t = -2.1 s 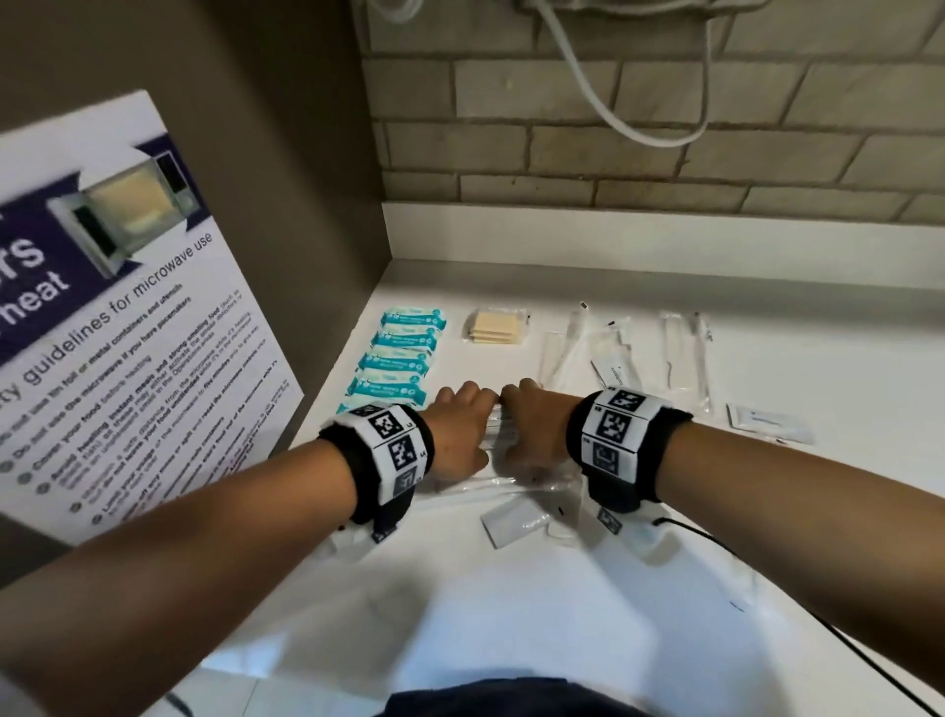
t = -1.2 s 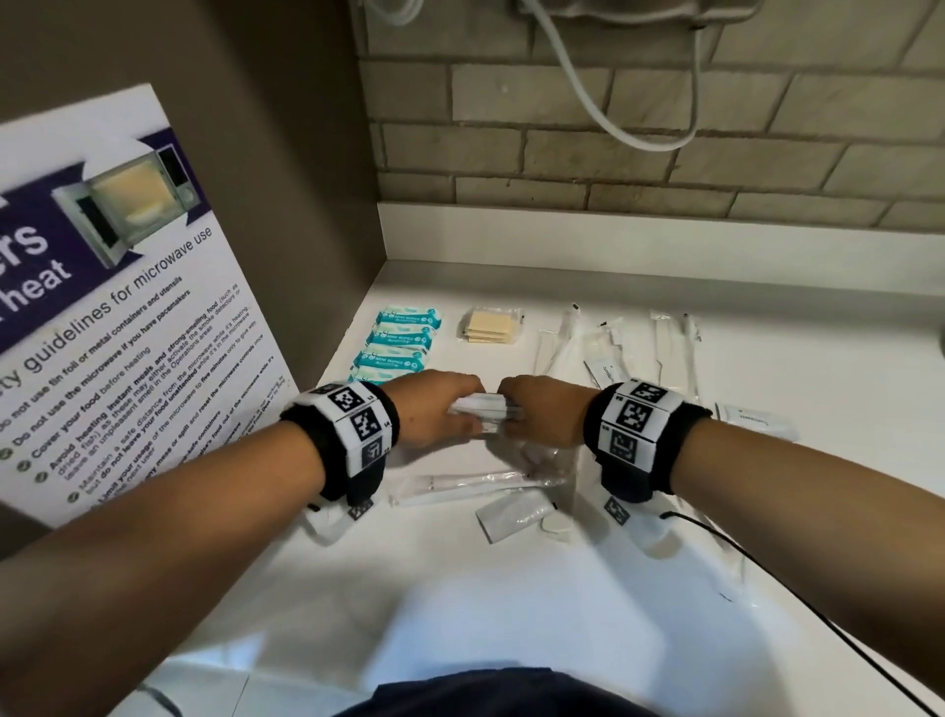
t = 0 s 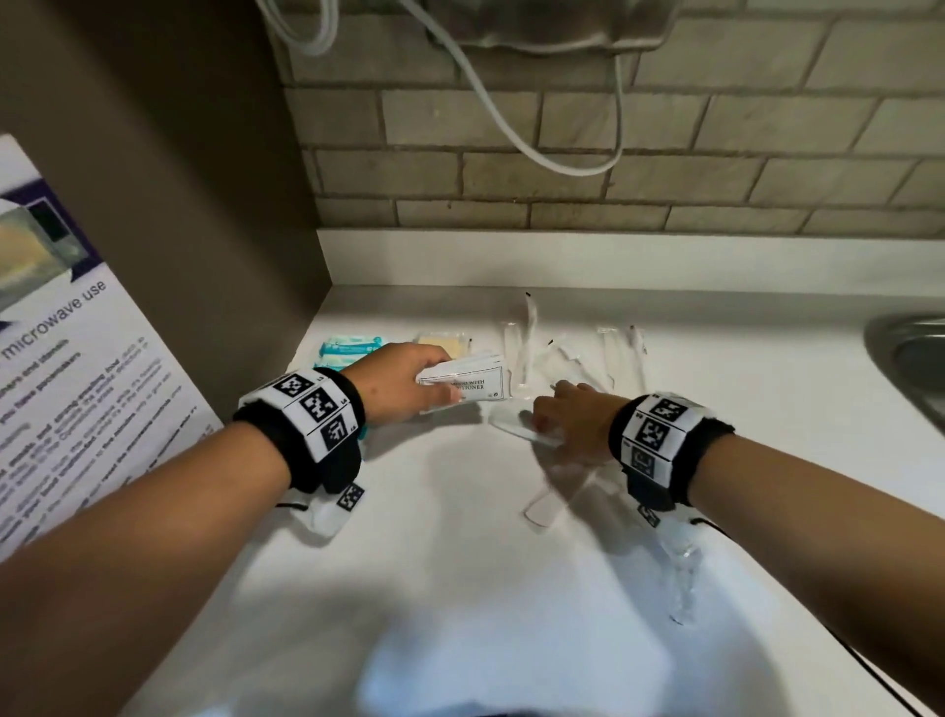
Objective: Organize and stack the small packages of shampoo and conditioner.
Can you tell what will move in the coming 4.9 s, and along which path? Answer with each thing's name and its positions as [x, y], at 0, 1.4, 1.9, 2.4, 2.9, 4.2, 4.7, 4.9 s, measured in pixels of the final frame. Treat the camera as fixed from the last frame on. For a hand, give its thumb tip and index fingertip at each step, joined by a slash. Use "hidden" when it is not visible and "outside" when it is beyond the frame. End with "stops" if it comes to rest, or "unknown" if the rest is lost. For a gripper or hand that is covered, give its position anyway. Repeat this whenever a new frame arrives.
stack of white shampoo and conditioner sachets: [470, 380] [527, 403] [471, 477] [466, 477] [448, 448] [442, 440] [458, 440] [458, 440]
toothbrush in clear wrapper: [539, 432] [584, 467] stops
left hand: [463, 392]/[455, 384] [514, 415]/[505, 405] [461, 499]/[450, 478] [442, 478]/[433, 450] [421, 435]/[413, 421] [420, 419]/[413, 407] [509, 376]/[493, 365] [601, 354]/[573, 354]
right hand: [549, 452]/[532, 422] [551, 434]/[518, 370] [483, 487]/[473, 456] [491, 473]/[485, 452] [478, 445]/[486, 440] [470, 438]/[472, 449] [570, 377]/[574, 372] [652, 372]/[659, 356]

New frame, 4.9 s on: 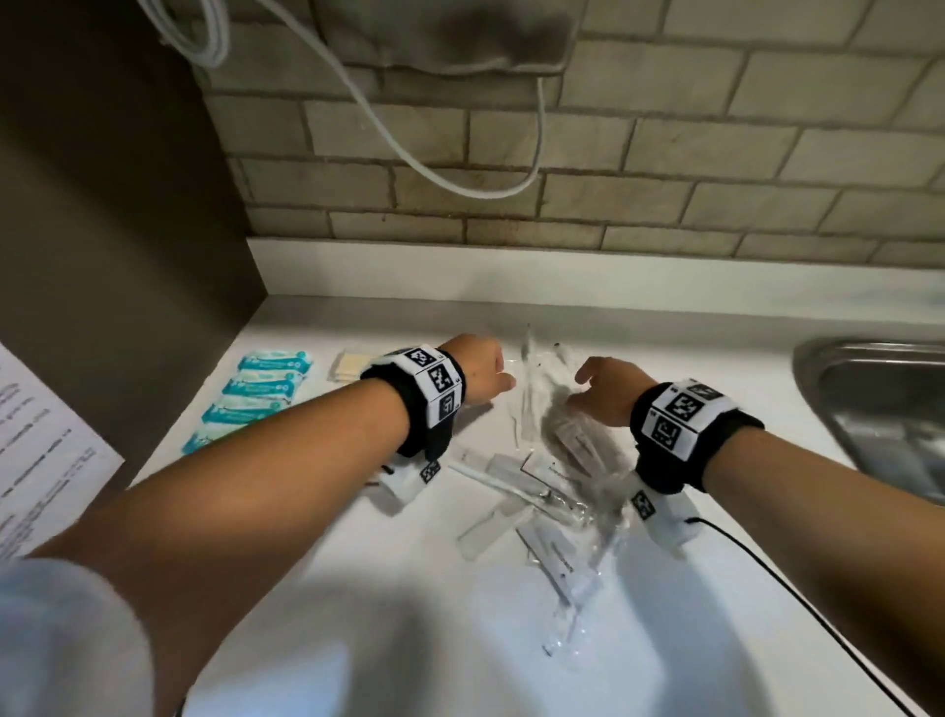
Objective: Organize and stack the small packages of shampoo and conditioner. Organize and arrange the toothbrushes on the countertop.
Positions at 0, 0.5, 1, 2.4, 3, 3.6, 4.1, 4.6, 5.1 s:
bunch of wrapped toothbrushes: [549, 381] [598, 382] [639, 371] [629, 428] [725, 508] [799, 403] [803, 431] [818, 457] [880, 500]
toothbrush in clear wrapper: [582, 591] [582, 591] [582, 591] [582, 591] [646, 508] [728, 393] [729, 424] [721, 443] hidden
left hand: [516, 377]/[492, 376] [546, 391]/[530, 390] [583, 405]/[573, 391] [511, 411]/[499, 402] [589, 428]/[557, 436] [701, 414]/[670, 429] [656, 415]/[635, 415] [678, 429]/[662, 449] [648, 407]/[641, 407]
right hand: [568, 397]/[580, 380] [610, 422]/[618, 412] [584, 394]/[580, 374] [651, 477]/[666, 496] [650, 492]/[672, 511] [719, 413]/[732, 415] [746, 424]/[741, 445] [744, 452]/[736, 443] [657, 417]/[662, 401]

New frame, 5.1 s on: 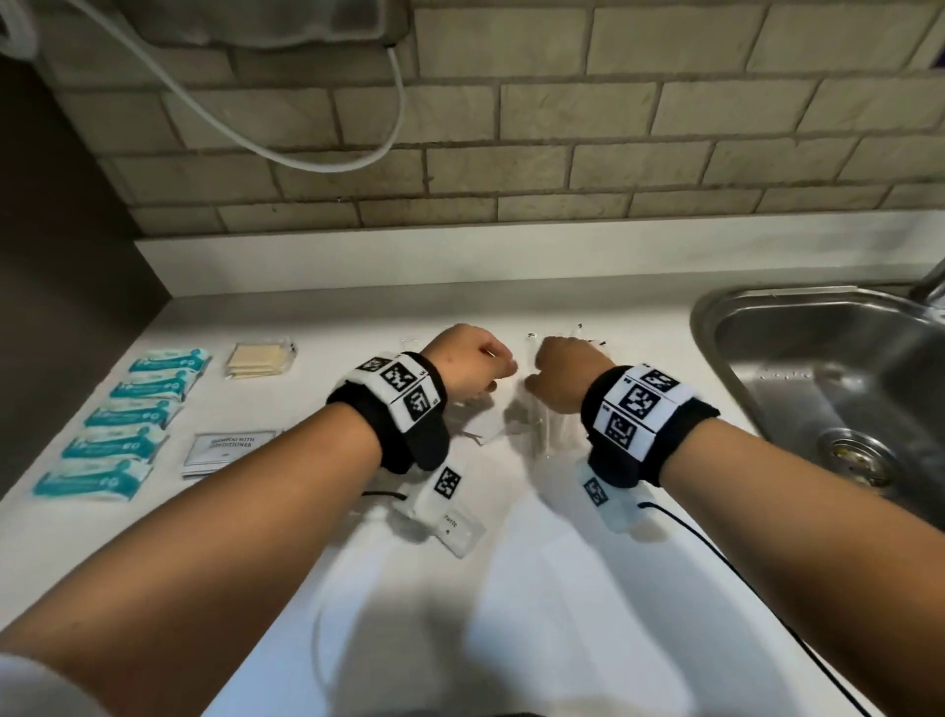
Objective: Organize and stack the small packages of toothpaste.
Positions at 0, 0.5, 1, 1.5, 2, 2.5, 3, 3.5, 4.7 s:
white toothpaste sachet: [414, 444] [413, 442] [427, 419] [412, 410] [422, 408] [404, 402] [414, 410] [390, 395] [400, 375]
white toothpaste sachet: [443, 412] [433, 410] [454, 373] [431, 393] [448, 395] [448, 388] [427, 397] [417, 393] [402, 377]
left hand: [515, 364]/[514, 366] [409, 470]/[405, 435] [414, 408]/[423, 413] [392, 391]/[407, 395] [395, 395]/[393, 383] [388, 369]/[397, 361] [409, 373]/[418, 375] [383, 396]/[408, 381] [388, 378]/[409, 352]
right hand: [532, 374]/[544, 360] [452, 426]/[453, 407] [484, 391]/[476, 372] [465, 400]/[443, 387] [467, 407]/[444, 385] [451, 380]/[438, 358] [425, 391]/[414, 364] [428, 388]/[433, 369] [484, 393]/[486, 378]

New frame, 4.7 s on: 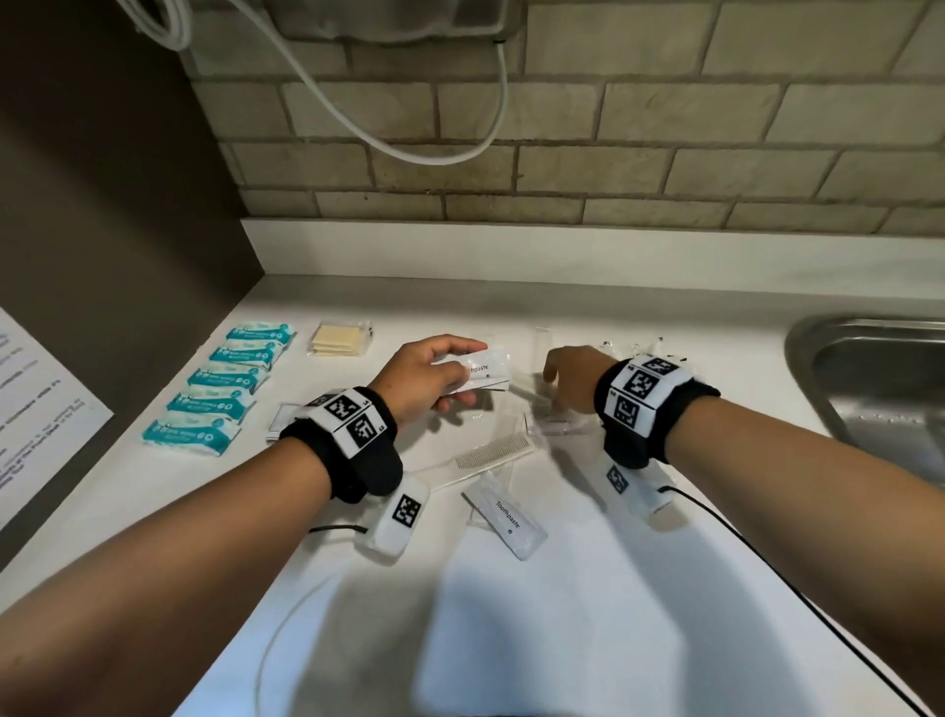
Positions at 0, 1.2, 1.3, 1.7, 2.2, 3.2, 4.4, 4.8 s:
white toothpaste sachet: [477, 370] [454, 385] [449, 388] [449, 418] [421, 427] [314, 350] [338, 379] [333, 382]
white toothpaste sachet: [481, 373] [457, 388] [452, 392] [452, 423] [422, 432] [312, 350] [336, 379] [331, 381]
white toothpaste sachet: [558, 420] [550, 400] [544, 420] [494, 466] [426, 529] [268, 345] [303, 370] [298, 373]
white toothpaste sachet: [505, 516] [505, 516] [505, 516] [496, 509] [452, 512] [315, 350] [340, 380] [335, 382]
left hand: [464, 372]/[488, 348] [437, 385]/[465, 361] [432, 390]/[459, 365] [431, 419]/[458, 397] [403, 426]/[436, 408] [294, 346]/[310, 337] [317, 379]/[338, 370] [313, 366]/[335, 360]
right hand: [555, 398]/[557, 382] [558, 401]/[525, 366] [538, 423]/[525, 389] [497, 504]/[527, 460] [461, 509]/[470, 505] [325, 363]/[331, 342] [346, 390]/[351, 376] [346, 392]/[356, 373]

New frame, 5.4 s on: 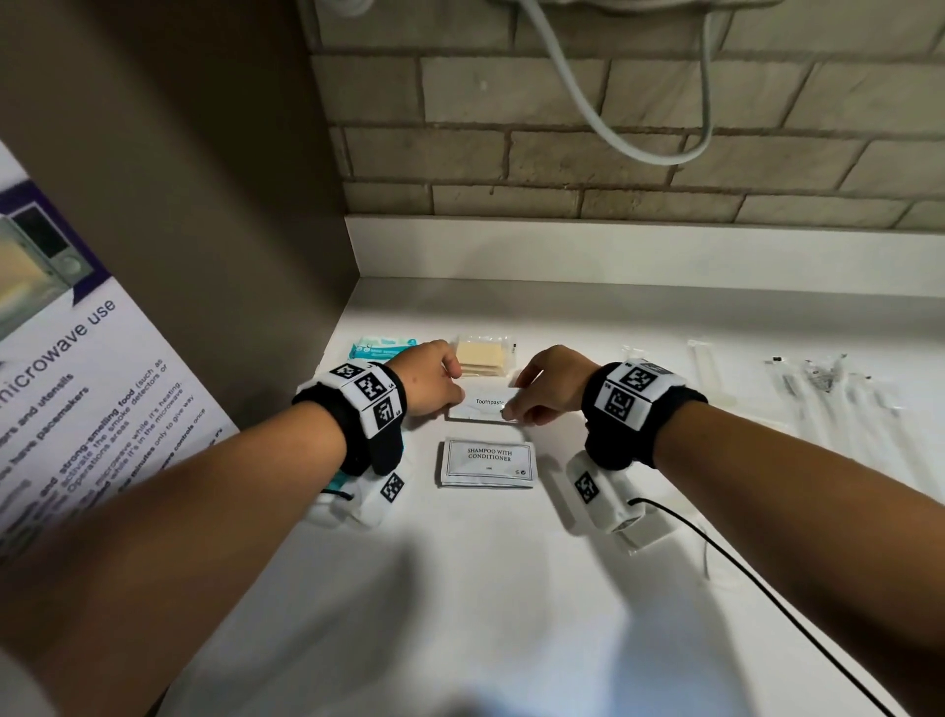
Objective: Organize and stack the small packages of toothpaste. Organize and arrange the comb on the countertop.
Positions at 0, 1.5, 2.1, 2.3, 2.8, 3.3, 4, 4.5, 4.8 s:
left hand: [463, 394]/[461, 378] [457, 329]/[461, 318] [470, 363]/[468, 341] [472, 369]/[465, 350] [469, 371]/[473, 339] [472, 378]/[470, 354] [472, 371]/[470, 349] [471, 355]/[463, 331] [467, 349]/[460, 326]
right hand: [509, 421]/[520, 403] [496, 340]/[512, 321] [484, 365]/[499, 354] [485, 369]/[493, 346] [491, 374]/[485, 332] [491, 379]/[487, 355] [491, 372]/[495, 349] [489, 370]/[498, 339] [488, 362]/[499, 336]

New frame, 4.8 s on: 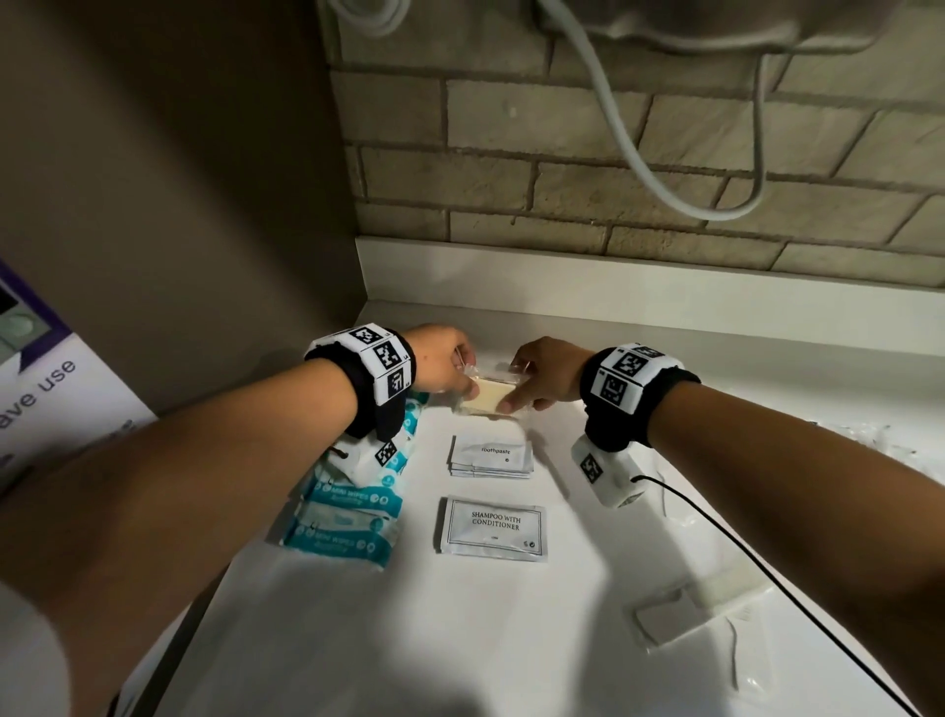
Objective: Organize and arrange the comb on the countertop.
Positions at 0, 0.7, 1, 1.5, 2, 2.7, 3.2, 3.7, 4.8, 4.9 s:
white comb in clear wrapper: [700, 605] [700, 605] [700, 605] [700, 605] [700, 605] [700, 605] [700, 605] [700, 605] [674, 568] [663, 551]
white comb in clear wrapper: hidden hidden hidden hidden hidden hidden hidden [667, 443] [686, 452] [690, 426]
left hand: [477, 393]/[470, 366] [479, 381]/[479, 360] [479, 419]/[480, 369] [477, 418]/[475, 383] [480, 422]/[480, 384] [468, 419]/[471, 393] [480, 411]/[487, 349] [691, 588]/[661, 550] [662, 606]/[656, 548] [656, 587]/[643, 520]
right hand: [499, 410]/[512, 378] [492, 402]/[501, 380] [498, 427]/[499, 384] [504, 419]/[503, 388] [512, 417]/[508, 386] [509, 416]/[509, 385] [516, 407]/[513, 357] [664, 467]/[721, 473] [694, 494]/[680, 457] [704, 475]/[701, 435]

